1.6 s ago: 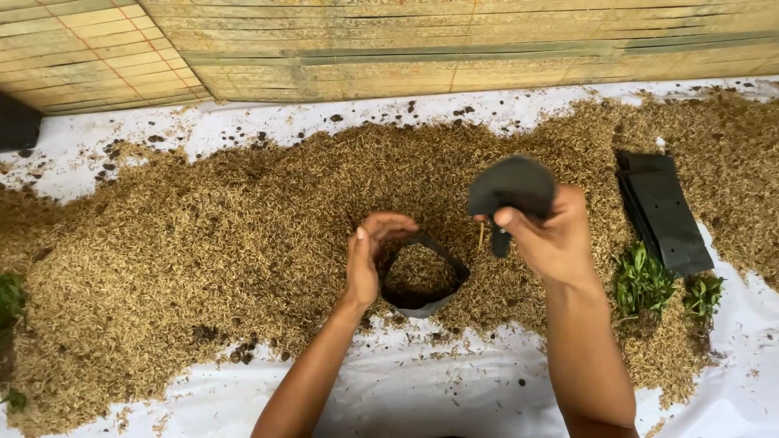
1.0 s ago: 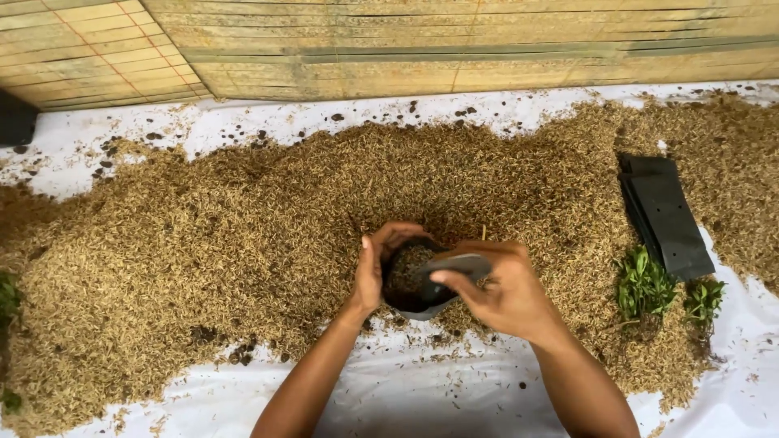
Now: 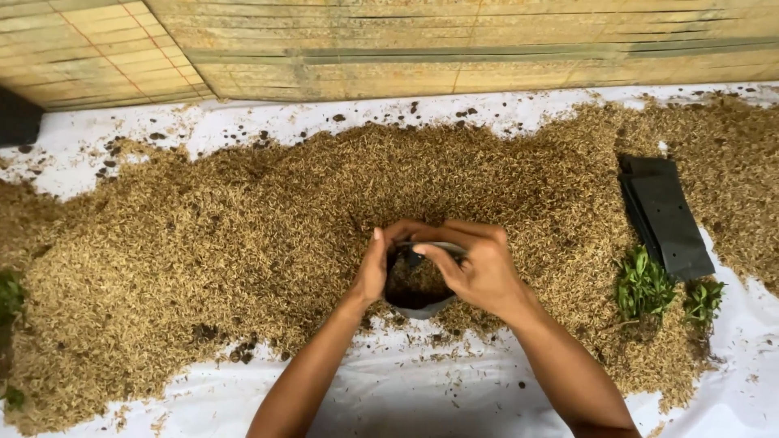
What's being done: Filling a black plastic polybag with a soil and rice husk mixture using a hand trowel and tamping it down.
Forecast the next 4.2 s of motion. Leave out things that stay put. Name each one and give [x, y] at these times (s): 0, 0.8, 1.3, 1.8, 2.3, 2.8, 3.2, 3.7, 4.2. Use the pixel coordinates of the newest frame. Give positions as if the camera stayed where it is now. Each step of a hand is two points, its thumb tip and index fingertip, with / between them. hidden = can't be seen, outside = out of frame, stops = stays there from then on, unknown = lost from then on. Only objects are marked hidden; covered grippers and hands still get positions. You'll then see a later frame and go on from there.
black hand trowel: [428, 249] [456, 257] [458, 258] [454, 269] [445, 290] [430, 265] [415, 285] [431, 242] [470, 255]
left hand: [382, 226]/[441, 226] [410, 217]/[463, 249] [367, 227]/[447, 224] [351, 280]/[395, 233] [350, 278]/[393, 236] [360, 273]/[406, 237] [361, 269]/[411, 239] [370, 258]/[425, 238] [367, 261]/[424, 235]
right hand: [421, 244]/[418, 241] [452, 253]/[450, 248] [449, 254]/[446, 255] [441, 265]/[437, 265] [432, 292]/[427, 289] [420, 264]/[424, 270] [405, 274]/[403, 275] [424, 241]/[422, 240] [457, 255]/[452, 249]

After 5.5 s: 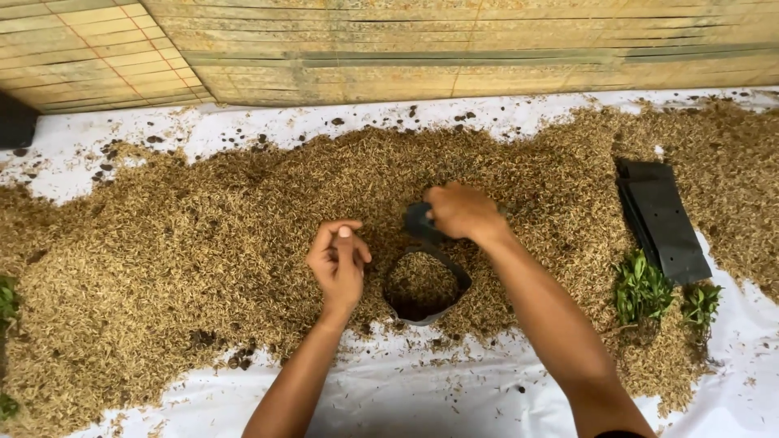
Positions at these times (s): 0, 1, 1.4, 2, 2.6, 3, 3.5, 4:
black hand trowel: [422, 219] [442, 242] [467, 233] [418, 275] [422, 257] [442, 247] [452, 271] [424, 287]
left hand: [346, 224]/[362, 223] [349, 255]/[391, 228] [366, 262]/[417, 240] [363, 256]/[422, 235] [371, 237]/[438, 241] [386, 229]/[454, 240] [346, 253]/[425, 230] [358, 267]/[420, 234]
right hand: [438, 218]/[438, 214] [483, 233]/[458, 226] [457, 247]/[451, 243] [413, 273]/[408, 275] [417, 252]/[408, 254] [437, 246]/[431, 244] [440, 272]/[436, 271] [419, 287]/[414, 287]

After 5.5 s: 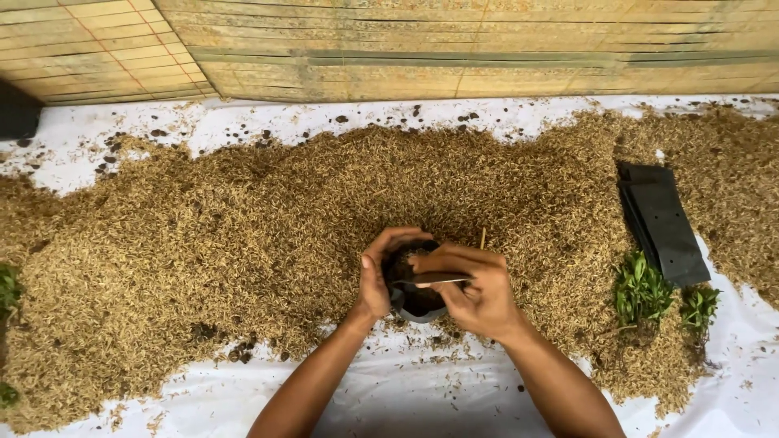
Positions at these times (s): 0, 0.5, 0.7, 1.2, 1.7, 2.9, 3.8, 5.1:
black hand trowel: [426, 281] [417, 258] [420, 253] [452, 244] [475, 270] [456, 254] [461, 287] [423, 254]
left hand: [362, 259]/[427, 231] [375, 245]/[439, 238] [385, 237]/[444, 239] [396, 234]/[458, 245] [389, 235]/[462, 243] [380, 237]/[455, 241] [352, 268]/[415, 232] [364, 259]/[422, 232]
right hand: [422, 273]/[415, 274] [417, 257]/[410, 259] [420, 249]/[415, 250] [445, 245]/[442, 247] [465, 268]/[460, 269] [443, 255]/[438, 258] [454, 282]/[446, 284] [414, 255]/[411, 257]

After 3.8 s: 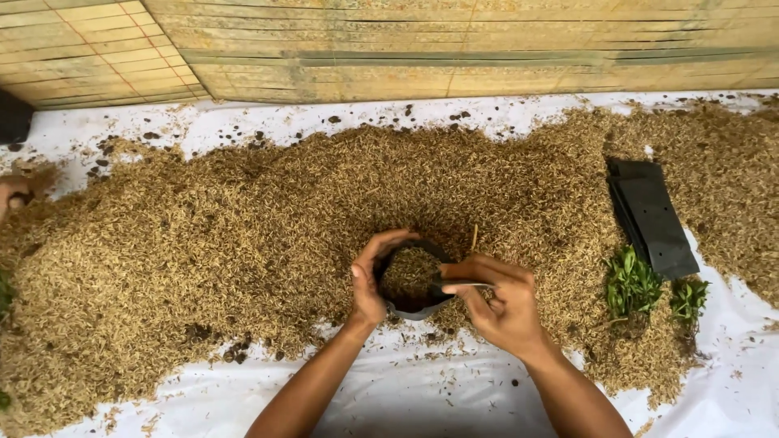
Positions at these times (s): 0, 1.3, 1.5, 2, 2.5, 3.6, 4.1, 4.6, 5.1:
black hand trowel: [458, 285] [420, 252] [422, 249] [447, 240] [454, 268] [433, 256] [417, 257] [420, 241] [447, 237]
left hand: [349, 266]/[412, 231] [361, 258]/[419, 230] [362, 260]/[422, 234] [366, 261]/[428, 233] [363, 268]/[421, 233] [363, 266]/[421, 231] [364, 263]/[423, 232] [369, 227]/[435, 232] [395, 218]/[454, 234]
right hand: [451, 280]/[443, 281] [410, 253]/[408, 256] [417, 247]/[412, 248] [439, 240]/[436, 242] [440, 267]/[438, 269] [421, 260]/[417, 263] [411, 256]/[406, 258] [413, 240]/[406, 241] [438, 236]/[433, 239]

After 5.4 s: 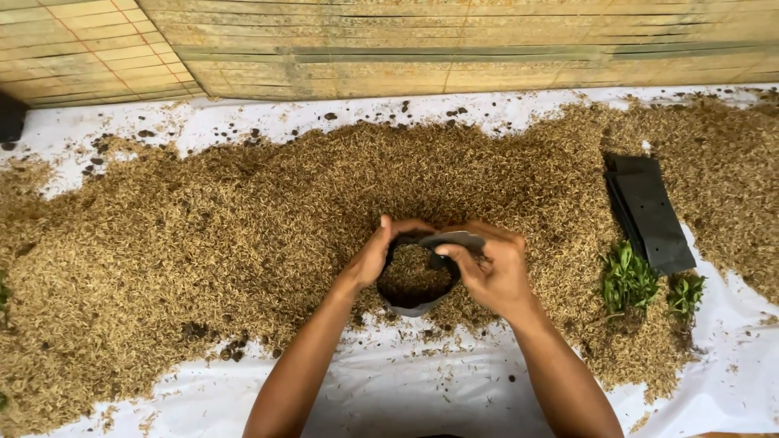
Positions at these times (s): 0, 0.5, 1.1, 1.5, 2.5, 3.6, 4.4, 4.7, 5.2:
black hand trowel: [448, 243] [440, 270] [422, 278] [410, 278] [429, 239] [434, 265] [422, 278] [494, 173] [443, 195]
left hand: [388, 216]/[454, 237] [340, 242]/[418, 221] [348, 247]/[418, 225] [349, 250]/[413, 223] [370, 231]/[430, 235] [372, 233]/[442, 237] [369, 230]/[439, 234] [370, 210]/[392, 208] [366, 205]/[379, 206]
right hand: [441, 244]/[439, 247] [430, 267]/[425, 268] [414, 274]/[409, 276] [403, 269]/[397, 271] [422, 235]/[416, 238] [425, 262]/[419, 264] [424, 277]/[415, 272] [497, 181]/[481, 182] [459, 194]/[452, 187]

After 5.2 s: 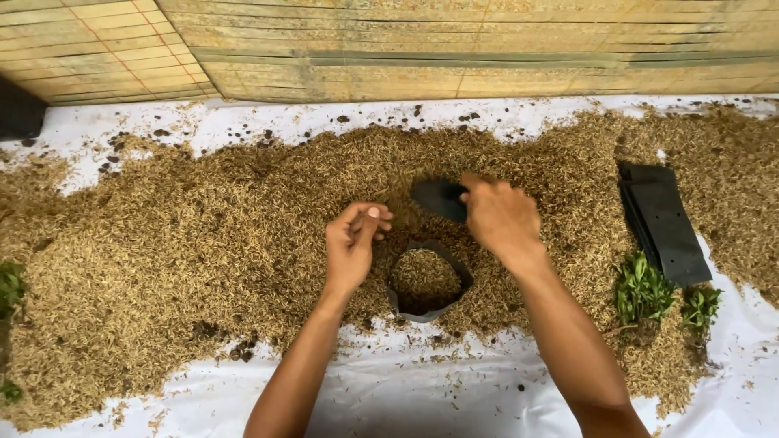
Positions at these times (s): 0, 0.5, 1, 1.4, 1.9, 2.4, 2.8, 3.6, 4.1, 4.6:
black hand trowel: [452, 200] [463, 204] [541, 267] [483, 226] [458, 234] [447, 220] [500, 245] [443, 222] [466, 249] [454, 275]
left hand: [376, 208]/[388, 209] [376, 208]/[388, 209] [383, 217]/[393, 210] [373, 209]/[385, 211] [377, 210]/[389, 210] [387, 203]/[398, 199] [385, 208]/[399, 206] [385, 206]/[402, 201] [371, 227]/[420, 216] [363, 256]/[429, 232]
right hand: [468, 198]/[461, 192] [488, 201]/[478, 194] [564, 250]/[586, 276] [511, 223]/[511, 218] [479, 240]/[478, 230] [471, 221]/[462, 220] [539, 233]/[538, 239] [464, 215]/[460, 222] [495, 233]/[487, 238] [480, 253]/[479, 262]

